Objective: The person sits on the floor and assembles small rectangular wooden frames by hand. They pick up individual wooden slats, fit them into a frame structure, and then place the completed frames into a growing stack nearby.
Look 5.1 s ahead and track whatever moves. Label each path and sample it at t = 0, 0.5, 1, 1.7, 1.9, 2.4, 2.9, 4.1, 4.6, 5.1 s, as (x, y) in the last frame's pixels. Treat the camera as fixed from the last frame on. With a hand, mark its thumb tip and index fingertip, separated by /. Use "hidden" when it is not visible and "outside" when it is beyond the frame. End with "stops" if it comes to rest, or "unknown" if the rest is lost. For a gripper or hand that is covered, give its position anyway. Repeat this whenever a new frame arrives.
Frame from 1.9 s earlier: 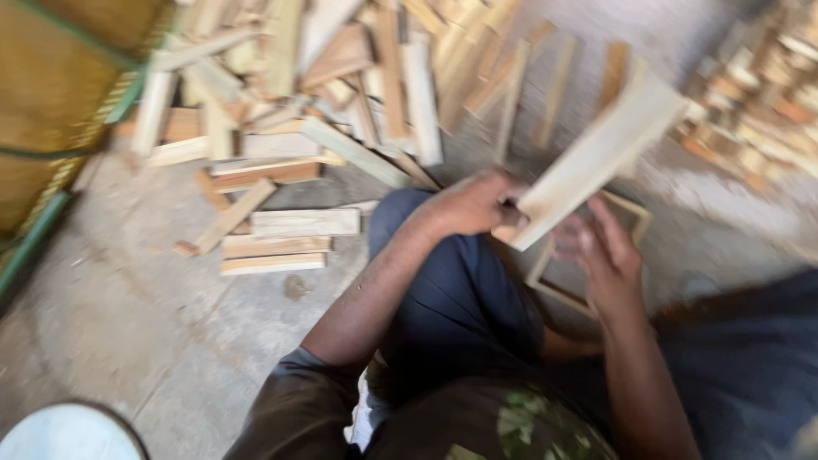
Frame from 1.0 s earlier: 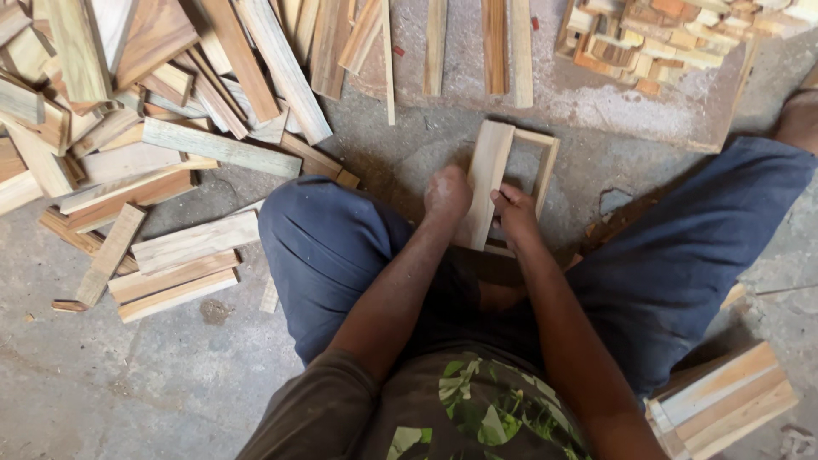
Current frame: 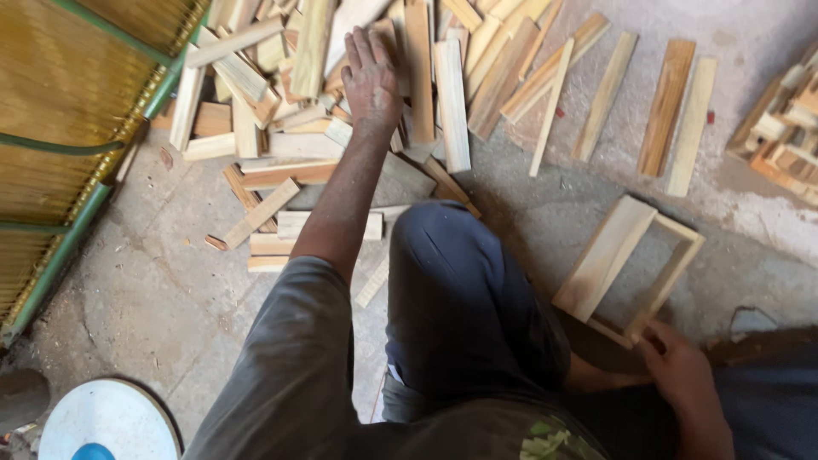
pale wide wooden slat: (605, 258) (605, 258) (605, 258) (605, 258) (612, 258) (626, 255) (635, 254) (659, 260) stops
greenish grained wide slat: (312, 41) (310, 49) (382, 141) (726, 313) (688, 291) (674, 276) (679, 274) (662, 270) stops
narrow tan wooden strip: (551, 107) (551, 107) (551, 107) (551, 107) (551, 107) (551, 107) (551, 107) (582, 115) (694, 276) (668, 274)
reddish wedge-shaped wood piece: (381, 49) (366, 92) (374, 125) (383, 167) stops
long whitish wide plank: (353, 19) (351, 45) (445, 185) stops
left hand: (377, 86)/(365, 30) (334, 106)/(313, 86) (363, 157)/(366, 161) (639, 292)/(638, 284) (617, 249)/(608, 235) (621, 253)/(613, 246) (620, 251)/(610, 245) (588, 177)/(591, 175) (633, 272)/(622, 266) (609, 252)/(597, 245)
right hand: (637, 343)/(646, 323) (616, 344)/(622, 325) (635, 339)/(641, 320) (690, 305)/(692, 299) (669, 290)/(675, 282) (665, 280)/(666, 279) (682, 285)/(690, 289) (686, 292)/(684, 288) (705, 298)/(707, 285) (683, 291)/(688, 287)

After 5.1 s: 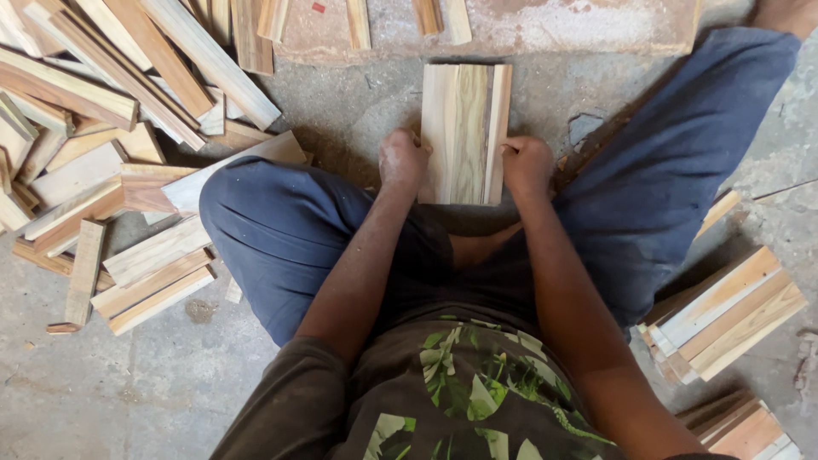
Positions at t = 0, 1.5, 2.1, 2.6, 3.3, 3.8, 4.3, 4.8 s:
pale wide wooden slat: (438, 134) (444, 146) (440, 150) (441, 148) (440, 145) (436, 148) (431, 150) (422, 127)
narrow tan wooden strip: (498, 134) (498, 141) (495, 143) (495, 142) (496, 139) (499, 146) outside outside
left hand: (429, 148)/(417, 146) (428, 153)/(415, 152) (429, 153)/(415, 154) (429, 152)/(416, 152) (429, 154)/(417, 153) (437, 156)/(419, 150) (444, 147)/(423, 143) (444, 136)/(423, 136)
right hand: (502, 146)/(503, 140) (488, 158)/(504, 153) (497, 153)/(504, 153) (493, 156)/(503, 155) (495, 159)/(500, 158) (500, 165)/(508, 167) outside outside

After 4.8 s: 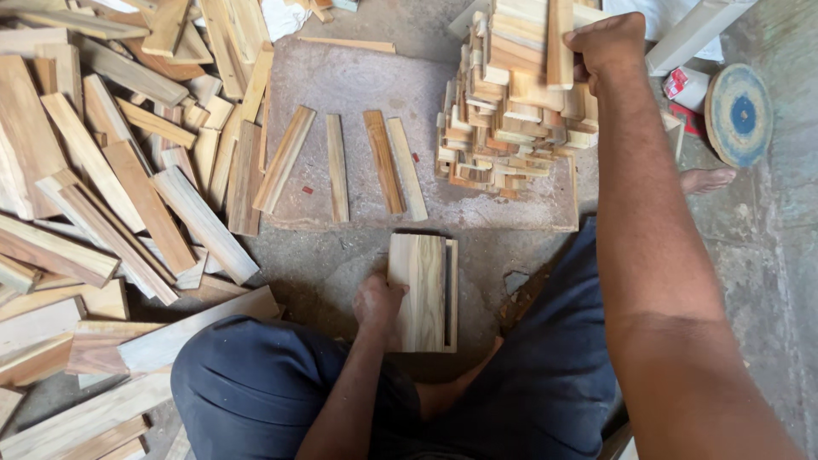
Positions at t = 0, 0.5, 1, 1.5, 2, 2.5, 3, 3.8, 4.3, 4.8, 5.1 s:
pale wide wooden slat: (401, 291) (407, 295) (403, 294) (403, 294) (402, 292) (409, 284) (406, 125) (536, 22) (526, 45) hidden hidden
greenish grained wide slat: (431, 293) (431, 293) (452, 296) (629, 29) (585, 16) (565, 46) (565, 46) (565, 46) (565, 46) hidden hidden
narrow tan wooden strip: (560, 32) (566, 43) (572, 54) (572, 54) (562, 36) (540, 38) (540, 38) hidden hidden hidden hidden
left hand: (406, 286)/(387, 285) (409, 294)/(392, 293) (404, 291)/(388, 288) (402, 285)/(389, 285) (398, 280)/(390, 284) (405, 274)/(398, 269) (379, 237)/(387, 223) (422, 272)/(411, 259) (422, 275)/(412, 264) (417, 319)/(410, 315) (389, 370)/(380, 352)
right hand: (572, 35)/(578, 40) (485, 217)/(490, 228) (461, 298)/(466, 291) (640, 23)/(647, 14) (554, 27)/(602, 16) (505, 123)/(550, 79) (425, 177)/(442, 140) (514, 22)/(544, 21) (460, 48)/(485, 24) (448, 422)/(455, 397) (477, 414)/(480, 393)

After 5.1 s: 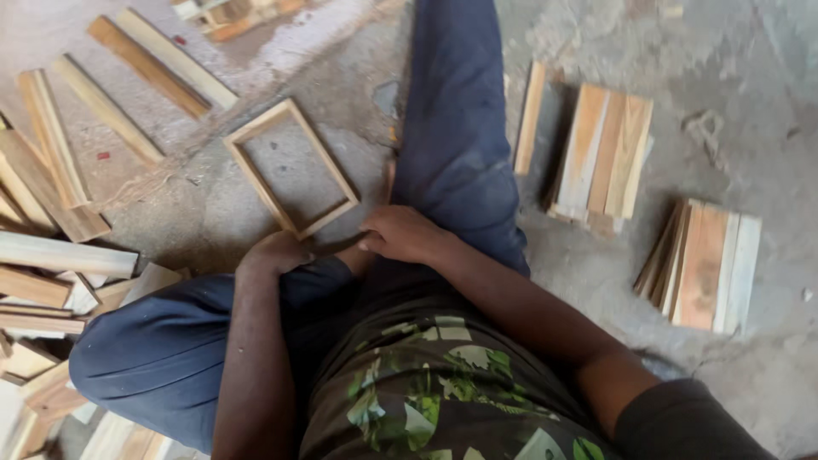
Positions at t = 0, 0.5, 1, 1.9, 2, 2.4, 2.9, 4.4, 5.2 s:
orange-brown wooden slat: (148, 66) (148, 66) (148, 66) (148, 66) (148, 66) (148, 66) (148, 66) (173, 87) (177, 94)
slim cream wooden slat: (176, 59) (176, 59) (176, 59) (176, 59) (176, 59) (176, 59) (176, 59) (188, 72) (193, 87)
left hand: (308, 258)/(299, 249) (306, 265)/(294, 262) (296, 261)/(283, 262) (379, 241)/(350, 248) (379, 242)/(350, 247) (379, 248)/(352, 253) (373, 258)/(355, 260) (399, 256)/(385, 251) (398, 255)/(386, 252)
right hand: (361, 243)/(362, 226) (571, 172)/(584, 157) (654, 248)/(692, 233) (663, 257)/(704, 257) (656, 243)/(697, 243) (605, 203)/(613, 223) (510, 132)/(541, 96) (198, 130)/(185, 88) (238, 86)/(229, 22)

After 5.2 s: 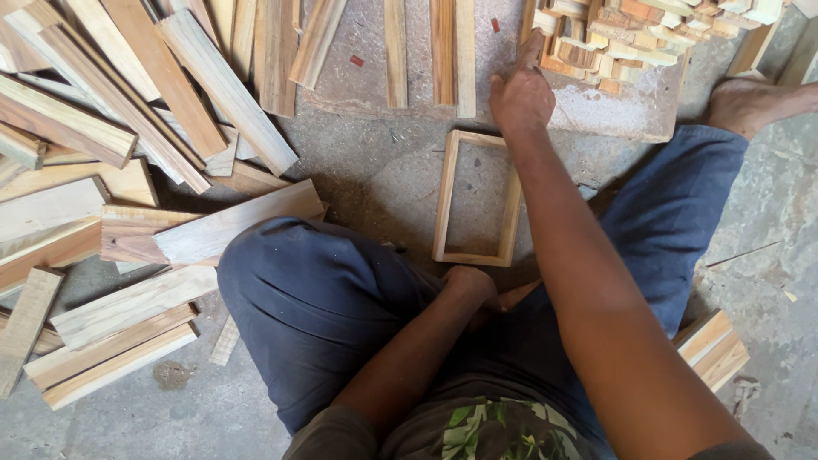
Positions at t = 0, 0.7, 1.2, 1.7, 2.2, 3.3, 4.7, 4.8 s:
right hand: (496, 81)/(547, 33) (501, 87)/(556, 34) (502, 70)/(560, 14) (508, 71)/(569, 18) (514, 71)/(581, 16) (524, 59)/outside (536, 51)/outside (538, 52)/outside

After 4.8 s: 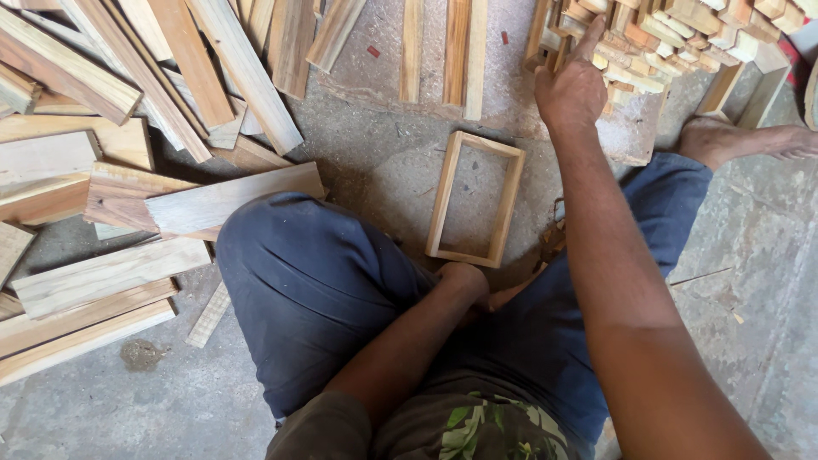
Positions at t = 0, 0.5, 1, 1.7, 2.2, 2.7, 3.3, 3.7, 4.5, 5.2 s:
right hand: (542, 72)/(615, 21) (547, 61)/(620, 8) (547, 62)/(626, 5) (549, 61)/(629, 7) (567, 64)/(651, 14) (573, 46)/outside (577, 48)/outside (578, 43)/outside (584, 42)/outside (588, 26)/outside

